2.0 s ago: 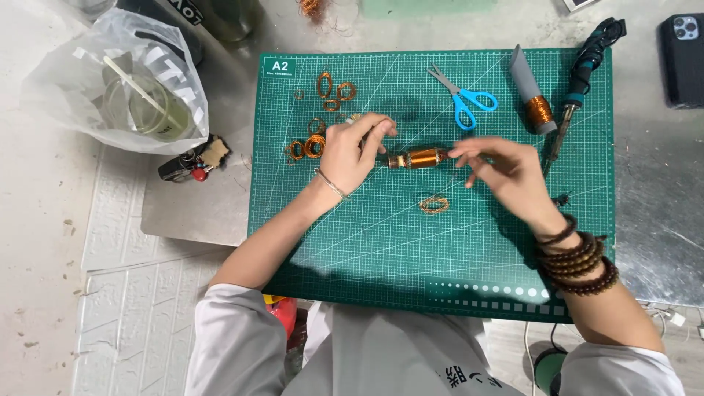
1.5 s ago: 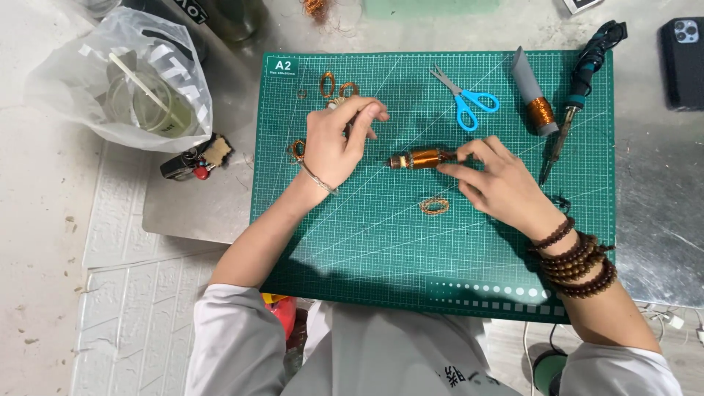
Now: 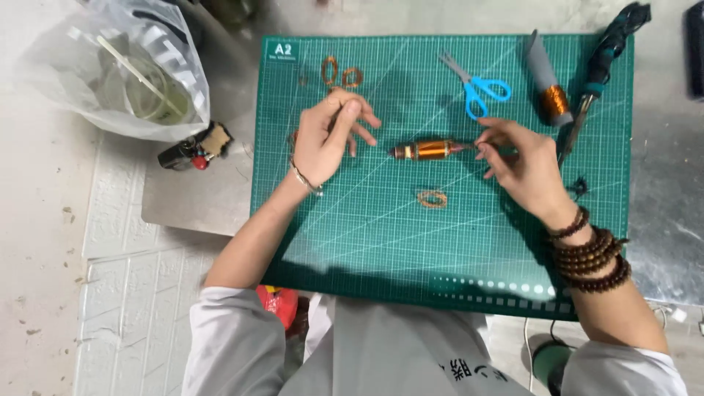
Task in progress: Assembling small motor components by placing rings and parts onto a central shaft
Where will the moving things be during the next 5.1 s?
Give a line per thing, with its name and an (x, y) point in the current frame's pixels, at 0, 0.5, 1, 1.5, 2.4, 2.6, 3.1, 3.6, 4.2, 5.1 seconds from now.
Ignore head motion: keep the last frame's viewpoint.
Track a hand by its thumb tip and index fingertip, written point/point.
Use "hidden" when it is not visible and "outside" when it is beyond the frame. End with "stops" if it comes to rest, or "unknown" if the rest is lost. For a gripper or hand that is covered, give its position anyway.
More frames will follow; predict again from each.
loose coil of thin copper wire: (431, 198) (431, 198) (431, 198) (431, 198) (441, 210) (462, 211) (457, 208) (508, 207) stops
thin copper wire strand: (418, 132) (420, 128) (408, 127) (406, 123) (405, 125) (403, 127) (402, 147) (368, 136) (366, 142) (451, 180)
left hand: (351, 102)/(369, 114) (354, 103)/(371, 116) (359, 97)/(380, 110) (359, 87)/(383, 100) (351, 67)/(378, 73) (334, 70)/(363, 77) (339, 108)/(351, 127) (244, 74)/(271, 81) (222, 76)/(248, 81) (375, 264)/(393, 263)
right hand: (481, 149)/(476, 129) (486, 136)/(482, 118) (487, 140)/(477, 112) (476, 151)/(462, 120) (467, 162)/(451, 154) (465, 171)/(457, 161) (462, 167)/(450, 181) (470, 174)/(458, 181) (476, 175)/(460, 181) (468, 178)/(454, 187)

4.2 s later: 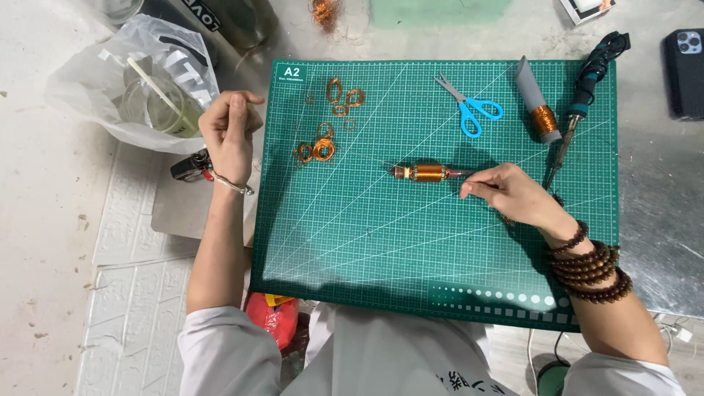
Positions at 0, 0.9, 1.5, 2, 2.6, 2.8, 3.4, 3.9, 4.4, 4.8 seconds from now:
copper-wound motor rotor: (429, 173) (429, 173) (428, 174) (428, 167) (420, 161) (420, 164) (425, 169) (426, 169) (424, 173) (422, 178)
thin copper wire strand: (368, 156) (449, 194) (448, 194) (449, 190) (461, 178) (446, 181) (449, 179) (458, 177) (453, 185) (455, 185)
left hand: (237, 95)/(260, 100) (376, 268)/(393, 268) (405, 179)/(393, 182) (401, 167)/(411, 154) (385, 159)/(396, 156) (386, 155)/(398, 153) (404, 173)/(402, 173) (397, 174)/(406, 173) (397, 179)/(398, 181) (396, 189)/(391, 195)
right hand: (472, 188)/(458, 194) (464, 191)/(451, 199) (467, 192)/(458, 207) (465, 188)/(455, 200) (473, 180)/(464, 190) (469, 184)/(454, 188) (458, 176)/(479, 190) (466, 177)/(487, 197) (462, 189)/(487, 207) (466, 189)/(490, 207)

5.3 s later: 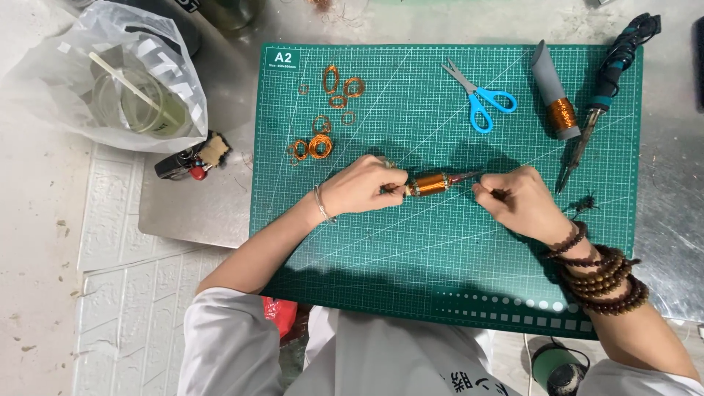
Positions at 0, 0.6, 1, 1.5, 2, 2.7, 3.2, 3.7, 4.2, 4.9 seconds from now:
thin copper wire strand: (464, 186) (443, 175) (442, 189) (459, 189) (439, 181) (395, 175) (363, 169) (325, 187) (419, 287) (410, 268)
left hand: (400, 191)/(392, 198) (387, 162)/(391, 159) (380, 163)/(365, 180) (381, 171)/(367, 179) (337, 161)/(325, 164) (243, 128)/(232, 145) (155, 113)/(154, 125) (160, 148)/(153, 152) (416, 292)/(396, 287) (390, 276)/(371, 271)
right hand: (478, 188)/(505, 209) (492, 172)/(502, 194) (519, 212)/(509, 210) (543, 202)/(562, 224) (548, 197)/(574, 222) (549, 197)/(572, 220) (548, 198)/(566, 217) (556, 207)/(572, 188) (424, 300)/(404, 289) (434, 274)/(425, 268)

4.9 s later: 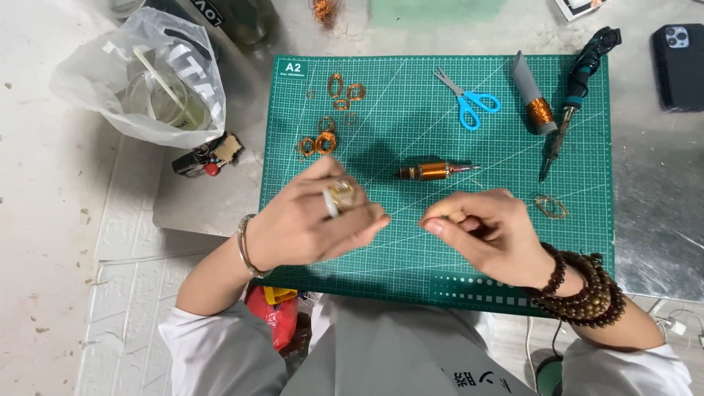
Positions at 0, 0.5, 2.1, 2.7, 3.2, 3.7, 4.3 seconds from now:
copper-wound motor rotor: (433, 171) (433, 171) (440, 168) (438, 165) (438, 163) (440, 145) (440, 145)
thin copper wire strand: (406, 221) (431, 211) hidden hidden (538, 136) (474, 166) (473, 178)
left hand: (389, 223)/(372, 221) (430, 218)/(429, 204) (420, 182)/(424, 166) (422, 181)/(424, 167) (417, 183)/(427, 162) (443, 185)/(447, 141) (451, 178)/(452, 175)
right hand: (428, 229)/(419, 225) (436, 211)/(427, 213) unknown

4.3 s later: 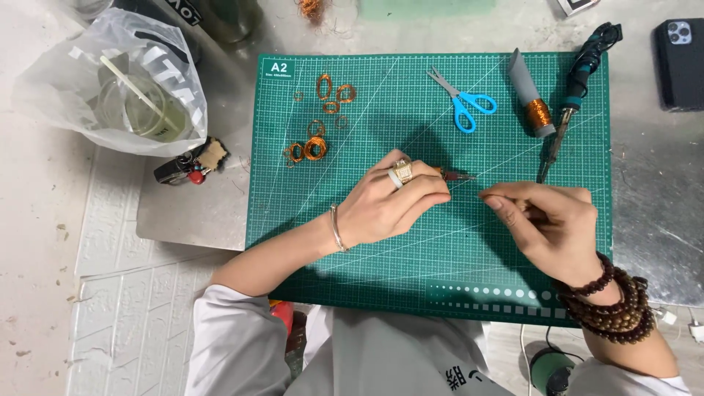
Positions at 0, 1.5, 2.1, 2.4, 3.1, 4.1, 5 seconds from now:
thin copper wire strand: (466, 196) (437, 156) (419, 163) (422, 171) (380, 121) (438, 156) (360, 140)
left hand: (443, 197)/(445, 194) (376, 175)/(389, 156) (415, 163)/(412, 162) (412, 163)/(415, 164) (256, 91)/(256, 89) (404, 151)/(404, 153) (264, 138)/(264, 150)
right hand: (489, 202)/(486, 195) (450, 158)/(438, 157) (427, 164)/(416, 168) (428, 165)/(417, 174) (492, 129)/(481, 138) (476, 148)/(466, 153) (468, 135)/(459, 140)

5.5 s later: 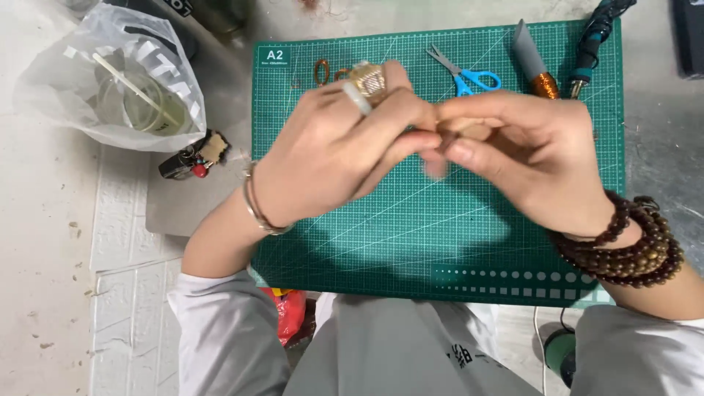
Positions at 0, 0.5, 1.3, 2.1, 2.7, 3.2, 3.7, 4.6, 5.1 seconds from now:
copper-wound motor rotor: (429, 151) (429, 151) (445, 152) (445, 161) stops
thin copper wire strand: (441, 136) (463, 127) (502, 125) (488, 145) (488, 158) (492, 155) (486, 166) (535, 126) (576, 93)
left hand: (432, 139)/(419, 123) (426, 107)/(422, 106) (428, 163)/(433, 139) (429, 173)/(437, 167) (422, 168)/(440, 169) (422, 168)/(440, 169) (419, 168)/(439, 169) (430, 172)/(437, 160) (464, 171)/(477, 162)
right hand: (455, 156)/(438, 114) (508, 148)/(505, 140) (525, 121)/(520, 110) (490, 129)/(492, 130) (496, 157)/(497, 154) (498, 152)/(502, 155) (495, 170)/(493, 169) unknown

